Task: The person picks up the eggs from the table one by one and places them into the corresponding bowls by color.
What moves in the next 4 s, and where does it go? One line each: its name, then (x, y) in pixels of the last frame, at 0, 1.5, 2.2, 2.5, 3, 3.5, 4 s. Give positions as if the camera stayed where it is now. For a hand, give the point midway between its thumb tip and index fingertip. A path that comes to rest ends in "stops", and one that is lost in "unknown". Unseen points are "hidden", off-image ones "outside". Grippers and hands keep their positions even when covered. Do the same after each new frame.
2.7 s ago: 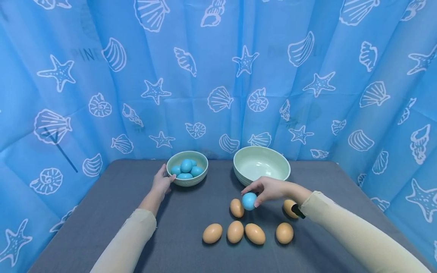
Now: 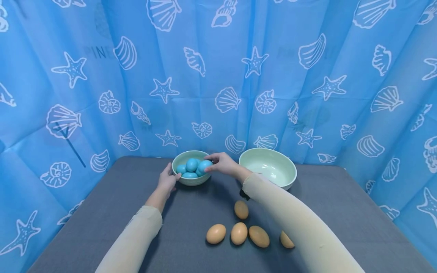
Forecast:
right hand: (208, 164) (221, 161) (275, 155) (288, 156) (299, 161) stops

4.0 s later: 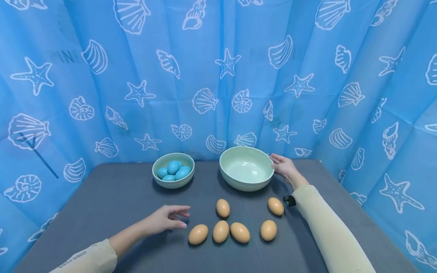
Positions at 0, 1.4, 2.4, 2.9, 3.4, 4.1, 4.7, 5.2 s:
brown egg: (198, 234) (199, 234) (207, 200) (215, 188) (220, 181) (229, 174) (235, 169) (242, 165)
left hand: (193, 215) (205, 234) (213, 198) (221, 187) (225, 180) (232, 173) (238, 168) (246, 166)

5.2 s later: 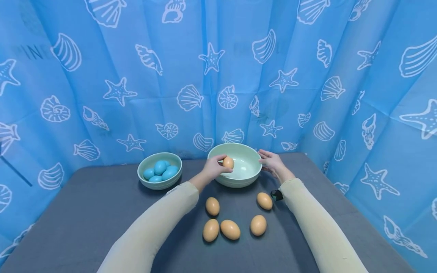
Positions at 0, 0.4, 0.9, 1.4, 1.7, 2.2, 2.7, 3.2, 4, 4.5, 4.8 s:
brown egg: (228, 163) (232, 170) (231, 174) (226, 175) stops
brown egg: (212, 206) (212, 206) (212, 206) (212, 206) (212, 206) (212, 206) (212, 206) (212, 206) (211, 202) (211, 191) (215, 183)
left hand: (234, 163) (241, 171) (239, 175) (241, 167) (231, 165) (221, 186) (218, 199) (221, 207) (218, 203) (218, 190) (222, 183)

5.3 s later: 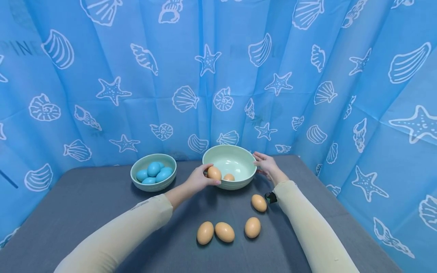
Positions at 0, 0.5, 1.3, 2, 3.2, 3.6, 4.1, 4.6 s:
brown egg: (214, 174) (218, 166) (232, 172) (233, 176) stops
left hand: (221, 172) (225, 166) (237, 173) (238, 175) (236, 168) (230, 172) (223, 186) (218, 195)

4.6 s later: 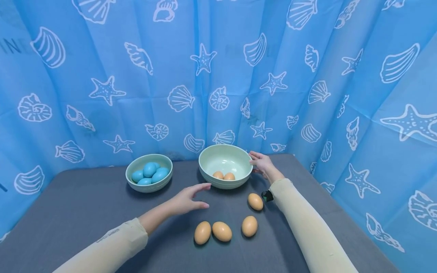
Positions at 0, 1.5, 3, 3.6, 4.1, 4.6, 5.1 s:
brown egg: (202, 233) (202, 233) (200, 210) (202, 199) (204, 192) (205, 186) (210, 178)
left hand: (214, 194) (209, 228) (207, 211) (209, 200) (209, 192) (212, 186) (216, 177)

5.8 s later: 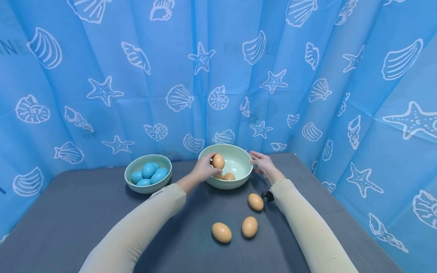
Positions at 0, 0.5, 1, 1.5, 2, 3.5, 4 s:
brown egg: (218, 162) (215, 161) (223, 165) (223, 169) stops
left hand: (224, 162) (221, 162) (227, 166) (227, 169) (226, 165) (225, 215) (226, 230)

